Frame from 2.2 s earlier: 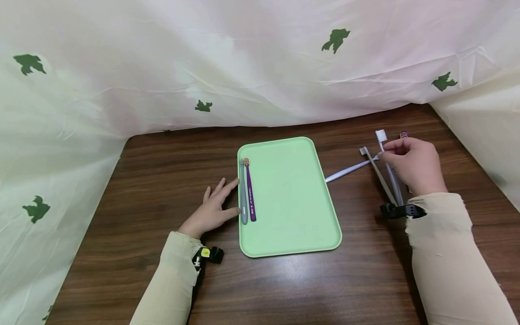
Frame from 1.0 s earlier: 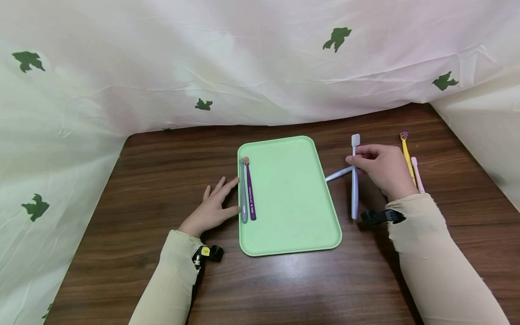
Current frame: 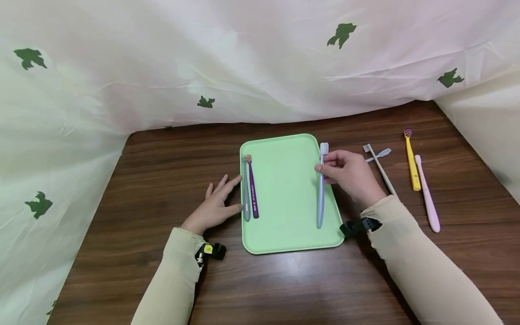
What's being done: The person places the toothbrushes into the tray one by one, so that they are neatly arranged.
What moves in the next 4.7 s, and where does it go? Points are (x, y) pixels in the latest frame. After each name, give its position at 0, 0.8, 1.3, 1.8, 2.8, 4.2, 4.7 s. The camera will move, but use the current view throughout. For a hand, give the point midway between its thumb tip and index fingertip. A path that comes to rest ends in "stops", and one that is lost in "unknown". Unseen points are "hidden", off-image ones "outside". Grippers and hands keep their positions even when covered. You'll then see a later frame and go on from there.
light blue toothbrush: (322, 186) (293, 178) (278, 178) (268, 181) (260, 184) stops
right hand: (323, 165) (290, 157) (274, 159) (264, 163) (257, 169) (260, 170) (273, 173)

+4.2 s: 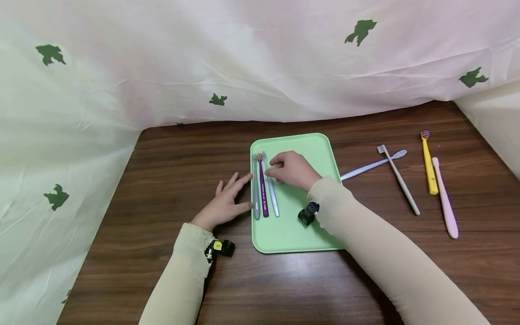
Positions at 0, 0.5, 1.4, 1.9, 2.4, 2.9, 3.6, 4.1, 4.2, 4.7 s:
right hand: (271, 169) (284, 173) (322, 173) (334, 169) (345, 165) (364, 156) (385, 149) (389, 154) (389, 154) unknown

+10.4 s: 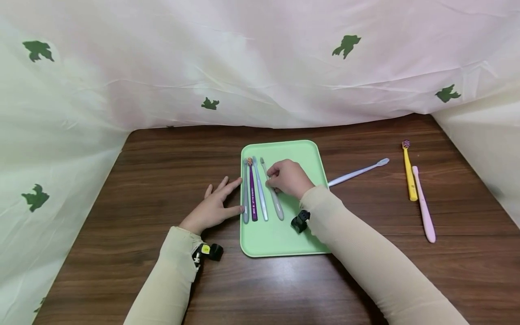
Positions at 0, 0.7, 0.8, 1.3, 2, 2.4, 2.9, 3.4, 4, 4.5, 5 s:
right hand: (270, 181) (269, 177) (271, 177) (288, 175) (320, 174) (340, 171) (363, 164) (386, 164) (416, 163) (424, 172) (426, 178)

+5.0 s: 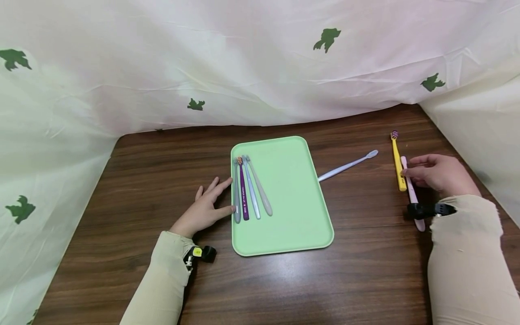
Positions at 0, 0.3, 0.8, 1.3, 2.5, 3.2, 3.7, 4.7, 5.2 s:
pink toothbrush: (412, 193) (412, 193) (415, 191) (415, 188) (379, 185) (361, 184) (347, 187) (306, 182) (289, 179)
right hand: (414, 169) (413, 170) (416, 168) (415, 163) (376, 161) (357, 161) (342, 166) (300, 159) (284, 156)

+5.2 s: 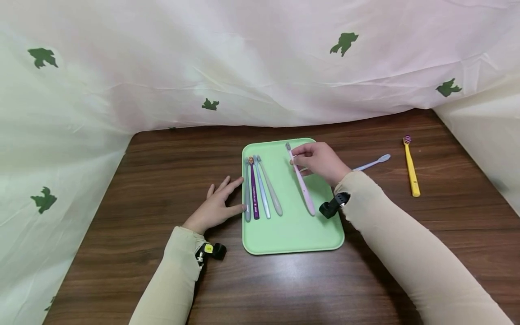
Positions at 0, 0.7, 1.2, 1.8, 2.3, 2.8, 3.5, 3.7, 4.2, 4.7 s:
pink toothbrush: (301, 181) (284, 179) (281, 181) stops
right hand: (296, 158) (277, 159) (272, 163) (271, 165) (272, 167) (271, 167) (278, 165) (283, 166) (292, 173) (315, 174)

